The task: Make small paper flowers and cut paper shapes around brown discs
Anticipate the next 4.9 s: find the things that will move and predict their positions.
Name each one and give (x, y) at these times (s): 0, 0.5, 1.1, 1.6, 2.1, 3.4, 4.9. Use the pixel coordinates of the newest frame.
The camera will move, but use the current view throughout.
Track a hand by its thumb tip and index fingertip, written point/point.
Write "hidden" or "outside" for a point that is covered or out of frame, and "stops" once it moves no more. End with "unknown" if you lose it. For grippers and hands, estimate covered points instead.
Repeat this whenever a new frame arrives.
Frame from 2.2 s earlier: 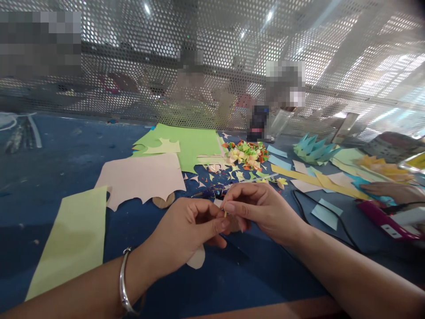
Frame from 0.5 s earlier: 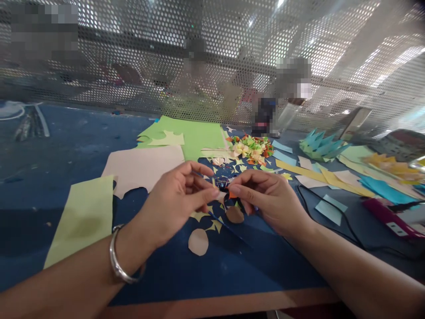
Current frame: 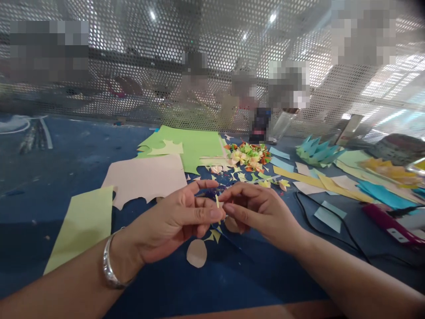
thin yellow paper strip: (218, 204) (228, 240) (231, 254) (220, 223) (220, 223) (224, 212) (184, 167)
blue hot glue gun: (218, 191) (218, 191) (218, 191) (218, 191) (218, 191) (218, 191) (232, 193)
left hand: (225, 210)/(221, 187) (242, 257)/(245, 212) (236, 263)/(242, 208) (228, 234)/(219, 226) (221, 228)/(218, 242) (234, 216)/(230, 231) (191, 171)/(186, 166)
right hand: (223, 208)/(220, 204) (231, 239)/(219, 223) (231, 245)/(225, 240) (224, 222)/(225, 221) (223, 220)/(225, 223) (223, 205)/(227, 213) (245, 205)/(248, 204)

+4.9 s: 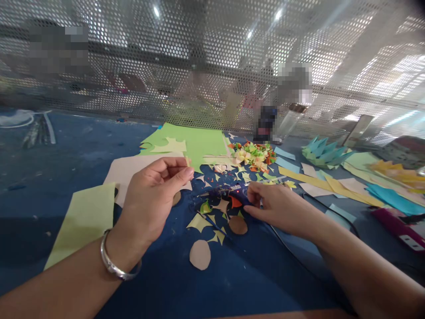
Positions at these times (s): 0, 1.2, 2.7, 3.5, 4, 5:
thin yellow paper strip: (189, 164) (192, 168) (191, 165) (200, 179) (201, 184) (194, 169)
blue hot glue gun: (236, 192) (241, 198) (225, 187) stops
left hand: (196, 169)/(190, 163) (200, 172)/(195, 167) (197, 172)/(193, 167) (209, 184)/(203, 178) (212, 188)/(206, 186) (202, 175)/(197, 170)
right hand: (250, 206)/(253, 204) (270, 220)/(273, 221) (212, 210)/(216, 210) (225, 196)/(222, 200) (224, 198)/(221, 202) (228, 198)/(226, 202)

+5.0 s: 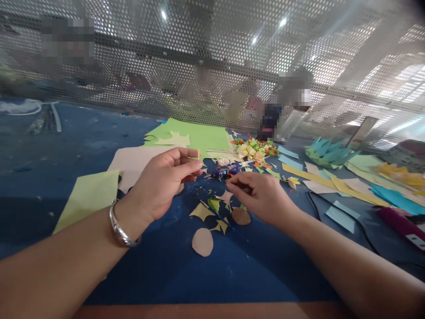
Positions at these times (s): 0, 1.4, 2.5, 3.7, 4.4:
thin yellow paper strip: (199, 156) (199, 155) (200, 157) (207, 163) (200, 155)
left hand: (206, 161)/(201, 157) (206, 161)/(201, 158) (207, 161)/(202, 158) (216, 171)/(211, 166) (206, 162)/(202, 158)
right hand: (231, 188)/(228, 192) (213, 223)/(212, 222) (228, 196)/(224, 198) (224, 205)/(228, 211) (234, 222)/(233, 225)

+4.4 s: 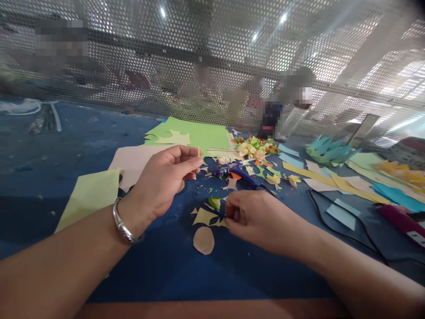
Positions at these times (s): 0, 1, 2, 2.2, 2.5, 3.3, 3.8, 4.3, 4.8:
thin yellow paper strip: (200, 153) (207, 160) (223, 184) (221, 186) (223, 189) (219, 191) (217, 195) (217, 195) (221, 194)
thin blue paintbrush: (227, 218) (252, 167) (247, 162) (247, 163) (250, 160) (258, 166) (256, 174) (257, 175) (260, 173)
left hand: (207, 160)/(202, 156) (216, 166)/(213, 162) (218, 161)/(226, 170) (224, 166)/(227, 173) (226, 174)/(226, 181) (225, 176)/(226, 186) (230, 189)/(226, 188) (227, 186)/(224, 179) (231, 186)/(229, 174)
right hand: (235, 220)/(234, 223) (254, 163)/(256, 162) (253, 157)/(256, 160) (252, 158)/(256, 160) (253, 159)/(256, 160) (247, 162)/(248, 182) (239, 172)/(243, 188) (240, 173)/(242, 188) (245, 172)/(247, 187)

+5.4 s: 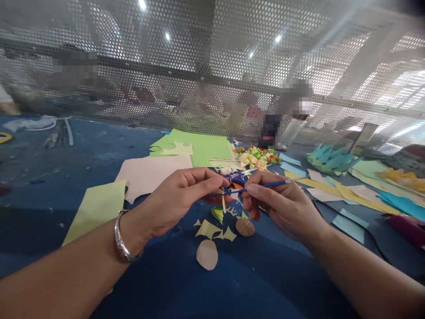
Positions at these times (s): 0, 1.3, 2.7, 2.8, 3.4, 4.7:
thin yellow paper strip: (224, 203) (225, 211) (225, 216) (224, 214) (223, 212) (221, 216)
thin blue paintbrush: (263, 186) (267, 190) (267, 197) (267, 195) (267, 199) (268, 205)
left hand: (229, 181)/(229, 186) (236, 200)/(234, 198) (236, 211)/(229, 201) (237, 210)/(229, 200) (233, 198)/(227, 199) (233, 208)/(226, 196)
right hand: (247, 185)/(249, 199) (247, 190)/(250, 207) (240, 198)/(246, 210) (241, 198)/(247, 213) (241, 201)/(249, 215) (238, 210)/(245, 217)

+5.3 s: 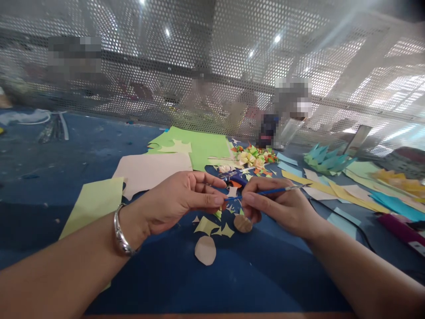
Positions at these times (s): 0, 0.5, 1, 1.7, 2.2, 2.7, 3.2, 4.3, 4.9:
thin yellow paper strip: (220, 207) (223, 205) (222, 204) (226, 199) (222, 192) (216, 184) (213, 183) (214, 180) (216, 181)
thin blue paintbrush: (263, 192) (264, 194) (264, 197) (266, 193) (270, 188) (277, 181) (260, 185) (255, 188) (253, 188)
left hand: (231, 200)/(226, 186) (230, 203)/(228, 187) (231, 204)/(226, 179) (234, 201)/(231, 181) (229, 194)/(225, 175) (217, 186)/(212, 170) (216, 182)/(212, 182) stops
right hand: (242, 196)/(246, 210) (243, 197)/(247, 210) (242, 198)/(247, 211) (244, 192)/(249, 210) (249, 186)/(253, 204) (252, 178)/(256, 196) (247, 185)/(255, 199) (241, 189)/(249, 201) (238, 189)/(246, 201)

